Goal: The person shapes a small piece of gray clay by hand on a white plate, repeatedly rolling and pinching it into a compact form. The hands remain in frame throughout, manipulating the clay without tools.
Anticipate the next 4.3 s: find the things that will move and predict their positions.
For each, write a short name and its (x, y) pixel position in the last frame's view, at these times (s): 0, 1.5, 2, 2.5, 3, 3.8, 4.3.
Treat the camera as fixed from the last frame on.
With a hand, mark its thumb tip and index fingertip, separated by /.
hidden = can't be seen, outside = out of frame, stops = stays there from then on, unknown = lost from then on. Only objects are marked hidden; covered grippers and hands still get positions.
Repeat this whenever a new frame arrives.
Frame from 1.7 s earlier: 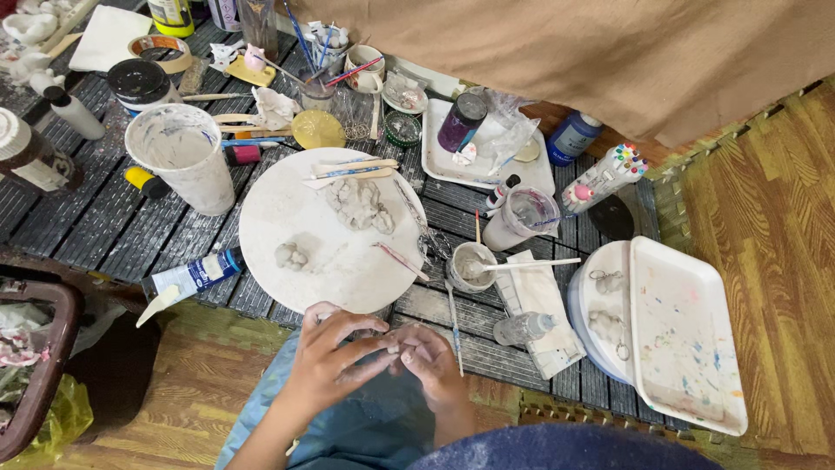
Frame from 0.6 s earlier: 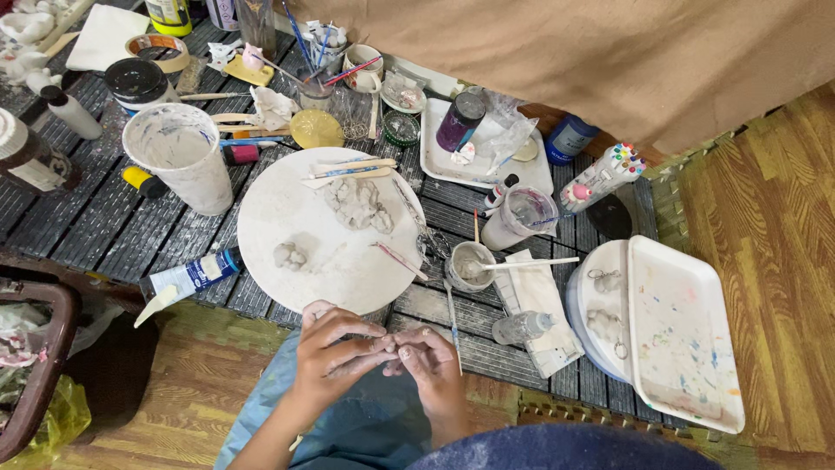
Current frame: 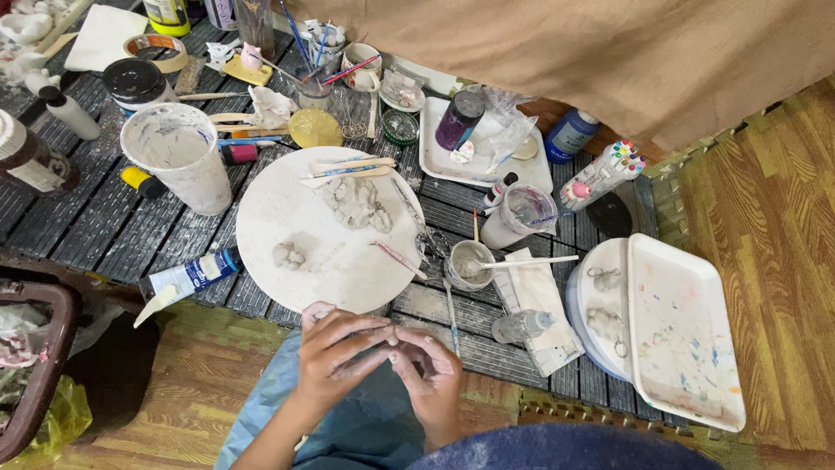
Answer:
left hand: (392, 352)/(388, 330) (392, 360)/(385, 341) (393, 358)/(386, 341) (393, 358)/(386, 341) (392, 361)/(386, 332) (392, 364)/(389, 339) (393, 370)/(391, 340)
right hand: (394, 355)/(399, 334) (405, 352)/(409, 342) (407, 352)/(409, 344) (408, 354)/(411, 345) (408, 361)/(410, 334) (402, 361)/(407, 333) (401, 360)/(406, 318)

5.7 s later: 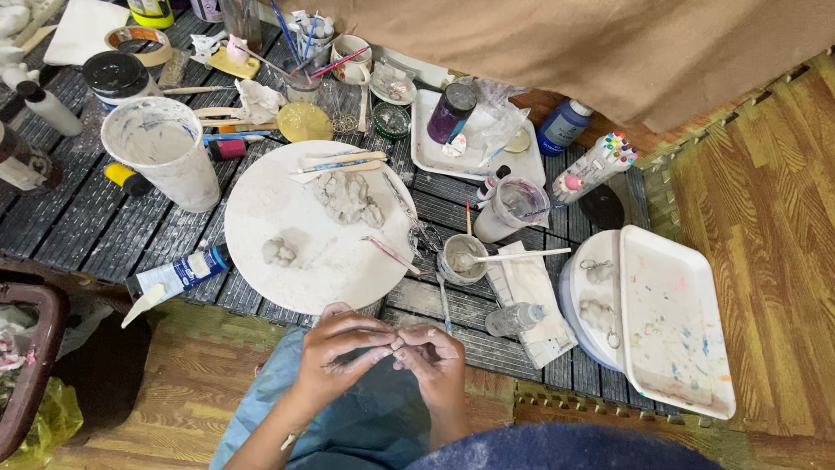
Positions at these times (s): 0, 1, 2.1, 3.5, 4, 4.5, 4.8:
left hand: (390, 353)/(391, 339) (384, 342)/(394, 320) (391, 349)/(408, 321) (385, 347)/(406, 347) (383, 350)/(409, 353) (384, 352)/(395, 335) (389, 347)/(389, 330)
right hand: (401, 346)/(405, 337) (400, 344)/(409, 331) (388, 358)/(399, 339) (387, 357)/(396, 338) (388, 357)/(395, 339) (392, 350)/(405, 331) (399, 347)/(404, 327)

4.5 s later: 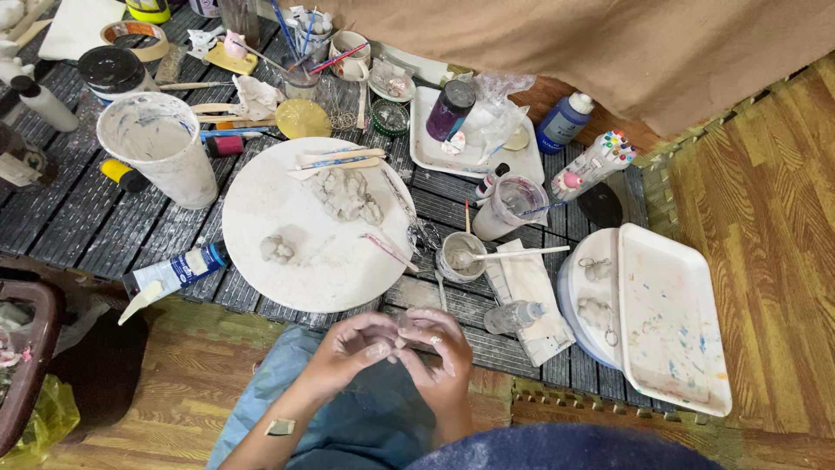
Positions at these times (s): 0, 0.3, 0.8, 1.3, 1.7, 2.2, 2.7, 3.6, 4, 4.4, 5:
small gray clay piece: (398, 341) (397, 336) (398, 341) (399, 338) (402, 339) (400, 336) (400, 342) (397, 337) (366, 330) (349, 322) (354, 323)
thin clay-smeared metal sculpting tool: (399, 193) (399, 193) (399, 193) (399, 193) (399, 193) (399, 193) (399, 193) (399, 193) (399, 193) (399, 193) (370, 359)
left hand: (384, 350)/(395, 333) (389, 346)/(389, 328) (399, 355)/(387, 337) (397, 346)/(389, 335) (391, 352)/(379, 320) (396, 347)/(387, 331) (399, 353)/(393, 334) (392, 352)/(396, 327) (370, 326)/(376, 310) (331, 306)/(346, 292) (356, 323)/(354, 305)
right hand: (392, 348)/(405, 330) (399, 346)/(404, 326) (406, 340)/(406, 331) (409, 347)/(409, 327) (409, 342)/(408, 331) (411, 342)/(409, 328) (411, 343)/(407, 332) (405, 338)/(409, 330) (427, 293)/(427, 283) (418, 241)/(432, 214) (351, 395)/(361, 350)

